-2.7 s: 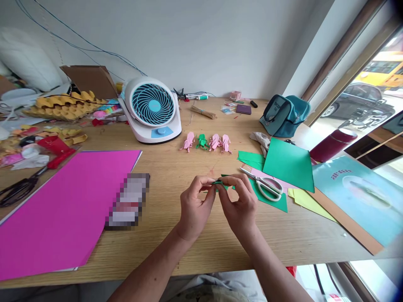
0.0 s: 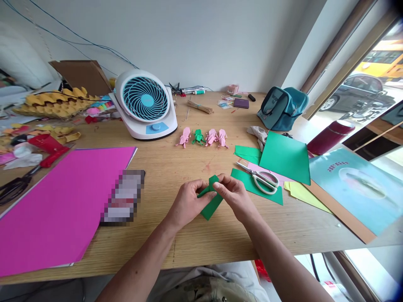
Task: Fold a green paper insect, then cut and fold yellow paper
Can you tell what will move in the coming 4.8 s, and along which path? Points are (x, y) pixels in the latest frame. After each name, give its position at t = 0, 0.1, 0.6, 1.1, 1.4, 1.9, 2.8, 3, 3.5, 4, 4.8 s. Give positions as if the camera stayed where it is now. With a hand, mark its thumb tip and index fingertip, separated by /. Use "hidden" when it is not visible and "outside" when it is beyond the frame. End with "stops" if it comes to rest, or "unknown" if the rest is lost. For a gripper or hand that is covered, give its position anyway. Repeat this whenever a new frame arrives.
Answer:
folded green paper insect: (212, 199) (213, 201) (206, 187) (207, 190) (201, 183) (200, 177) (199, 174) (203, 179) (203, 180) (201, 181) (198, 184)
left hand: (217, 191)/(207, 199) (218, 193)/(207, 200) (207, 177)/(202, 184) (210, 181)/(206, 185) (201, 173)/(198, 179) (198, 172)/(199, 172) (198, 172)/(200, 173) (204, 176)/(206, 179) (201, 173)/(201, 173) (201, 176)/(203, 173) (191, 175)/(190, 171)
right hand: (213, 182)/(218, 190) (214, 183)/(221, 191) (212, 185)/(212, 184) (214, 185)/(216, 191) (208, 188)/(204, 198) (210, 188)/(203, 181) (205, 196)/(205, 172) (212, 188)/(215, 168) (211, 194)/(207, 176) (206, 198)/(202, 173) (210, 194)/(203, 183)

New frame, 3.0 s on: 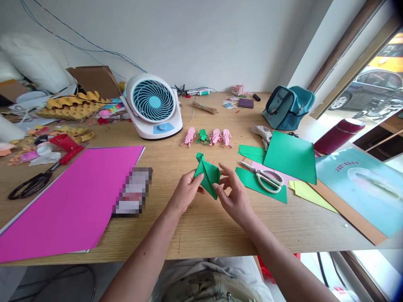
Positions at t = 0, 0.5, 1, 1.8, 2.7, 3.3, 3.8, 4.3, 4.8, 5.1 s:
folded green paper insect: (207, 176) (207, 177) (205, 179) (202, 181) (217, 183) (215, 190) (211, 194) (208, 190) (217, 212) (220, 212)
left hand: (208, 173)/(210, 176) (205, 170)/(206, 171) (205, 173)/(207, 170) (196, 173)/(194, 168) (210, 184)/(213, 165) (206, 188)/(220, 174) (212, 193)/(223, 175) (200, 184)/(208, 172) (210, 200)/(216, 192) (215, 204)/(219, 206)
right hand: (216, 185)/(219, 166) (215, 191)/(211, 173) (210, 195)/(206, 170) (214, 191)/(207, 180) (233, 172)/(232, 170) (227, 192)/(227, 182) (224, 190)/(225, 190) (230, 198)/(224, 186) (242, 213)/(231, 208) (241, 213)/(232, 209)

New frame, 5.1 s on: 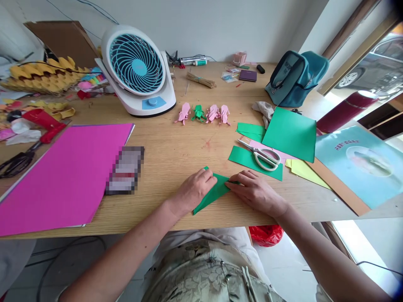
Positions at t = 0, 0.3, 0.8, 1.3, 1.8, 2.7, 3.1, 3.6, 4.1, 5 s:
folded green paper insect: (213, 190) (216, 182) (214, 179) (217, 180) (218, 181) (217, 179) (216, 179) (217, 180) (217, 179) (211, 176)
left hand: (209, 181)/(213, 184) (223, 201)/(217, 191) (214, 188)/(216, 189) (216, 188)/(215, 191) (217, 193)/(221, 186) (219, 191)/(223, 187) (219, 191)/(223, 186) (220, 191)/(224, 185) (222, 190)/(224, 185) (206, 183)/(214, 178)
right hand: (234, 190)/(226, 187) (235, 187)/(230, 188) (231, 183)/(226, 184) (236, 185)/(236, 185) (244, 183)/(243, 186) (245, 182)/(245, 187) (244, 183)/(242, 186) (243, 184)/(244, 188) (245, 185)/(244, 183) (223, 168)/(219, 168)

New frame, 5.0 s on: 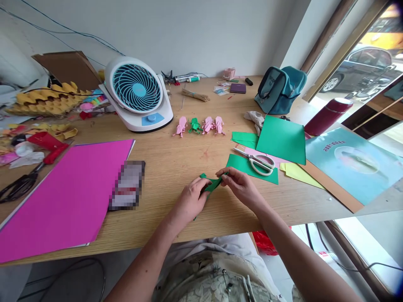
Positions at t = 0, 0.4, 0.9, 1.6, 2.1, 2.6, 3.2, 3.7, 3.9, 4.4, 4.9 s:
folded green paper insect: (210, 185) (204, 193) (201, 192) (197, 202) (197, 200) (195, 201) (195, 189) (194, 193) stops
left hand: (206, 192)/(214, 187) (202, 190)/(209, 178) (204, 192)/(211, 185) (207, 192)/(215, 191) (206, 193)/(213, 191) (200, 192)/(207, 193) (197, 210)/(206, 210) (199, 215)/(204, 215) (199, 217)/(203, 218) (198, 218)/(201, 220) (196, 224)/(204, 220)
right hand: (222, 177)/(217, 177) (210, 188)/(207, 173) (210, 190)/(205, 170) (207, 190)/(198, 172) (207, 190)/(197, 173) (205, 187)/(198, 179) (205, 192)/(203, 193) (210, 192)/(198, 193) (207, 193)/(200, 192) (204, 197)/(201, 192) (203, 201)/(201, 191)

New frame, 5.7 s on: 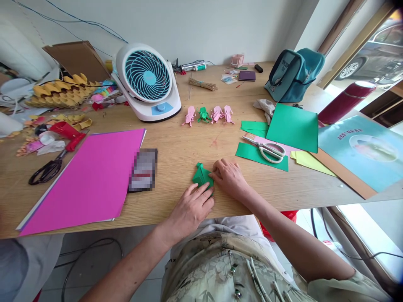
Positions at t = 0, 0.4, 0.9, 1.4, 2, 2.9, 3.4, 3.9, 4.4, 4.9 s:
folded green paper insect: (202, 177) (202, 177) (201, 179) (202, 179) (203, 179) (208, 182) (209, 182) (213, 185) (210, 183) (211, 182)
left hand: (210, 206)/(214, 201) (209, 207)/(215, 200) (206, 209)/(214, 198) (208, 215)/(214, 198) (215, 240)/(214, 199) (201, 194)/(213, 185) (202, 193)/(213, 185) (208, 190)/(211, 193) (210, 180)/(210, 184) (208, 184)/(210, 185)
right hand: (211, 174)/(214, 173) (210, 181)/(208, 169) (211, 191)/(200, 178) (212, 193)/(202, 179) (212, 217)/(206, 187) (221, 218)/(209, 202) (226, 222)/(213, 207) (226, 209)/(215, 193) (219, 206)/(215, 190) (218, 192)/(216, 180)

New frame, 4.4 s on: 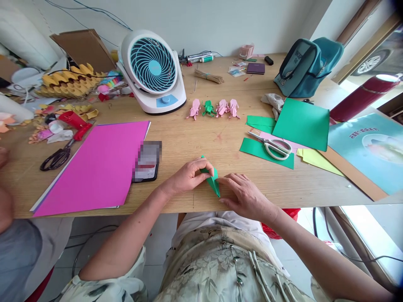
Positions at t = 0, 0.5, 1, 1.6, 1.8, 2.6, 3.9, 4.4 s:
folded green paper insect: (212, 177) (214, 175) (216, 175) (215, 180) (215, 179) (207, 189) (201, 179) (203, 184)
left hand: (212, 174)/(212, 178) (210, 177)/(212, 178) (207, 182)/(219, 177) (213, 184)/(213, 188) (211, 181)/(216, 183) (212, 187)/(205, 187) (199, 180)/(198, 178) (204, 184)/(199, 185)
right hand: (220, 200)/(217, 183) (220, 185)/(218, 174) (226, 177)/(225, 169) (224, 180)/(218, 177) (225, 180)/(220, 182) (200, 206)/(208, 193) (208, 187)/(209, 191) (206, 192)/(206, 190)

